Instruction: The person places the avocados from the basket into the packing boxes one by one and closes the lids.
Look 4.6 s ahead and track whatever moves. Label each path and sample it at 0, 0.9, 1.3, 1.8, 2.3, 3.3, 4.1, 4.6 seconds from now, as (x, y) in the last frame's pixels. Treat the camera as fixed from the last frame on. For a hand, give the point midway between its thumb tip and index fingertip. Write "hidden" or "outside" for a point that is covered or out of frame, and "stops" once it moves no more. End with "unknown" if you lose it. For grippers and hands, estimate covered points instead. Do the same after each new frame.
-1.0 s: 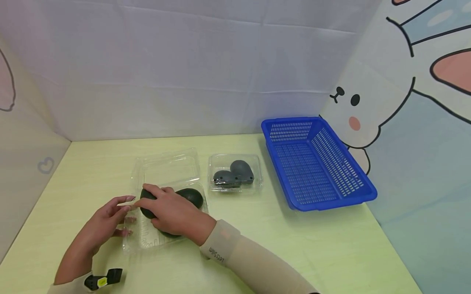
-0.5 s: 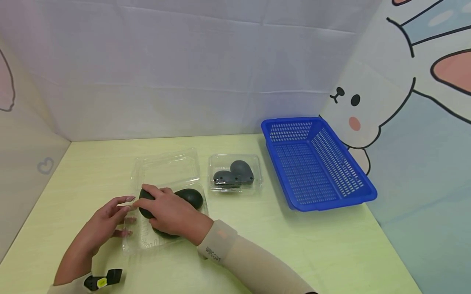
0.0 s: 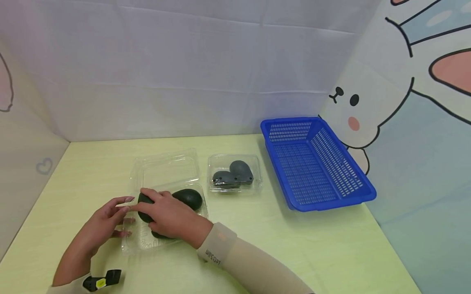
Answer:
dark green avocado: (147, 207) (149, 215) (150, 215) (152, 215) stops
left hand: (129, 203) (129, 203) (129, 202) (129, 203) (130, 203) (125, 191) (129, 186) (126, 185)
right hand: (139, 215) (141, 224) (142, 224) (143, 223) (157, 199) (182, 172) (180, 172) (181, 166)

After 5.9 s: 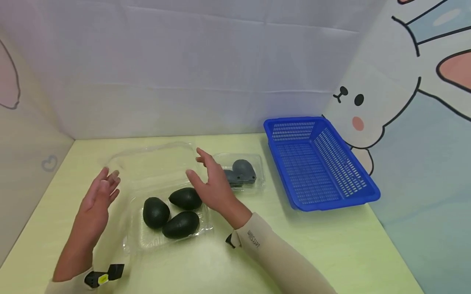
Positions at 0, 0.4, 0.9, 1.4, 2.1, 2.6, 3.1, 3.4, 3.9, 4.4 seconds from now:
large clear plastic clamshell box: (162, 197) (161, 206) (163, 211) (165, 212) (168, 213) stops
left hand: (107, 175) (103, 184) (110, 194) (118, 212) (128, 225) (131, 229) (133, 230) (130, 226) (125, 221) (123, 218)
right hand: (191, 159) (196, 173) (200, 185) (202, 196) (200, 209) (200, 212) (200, 214) (202, 214) (205, 213) (208, 212)

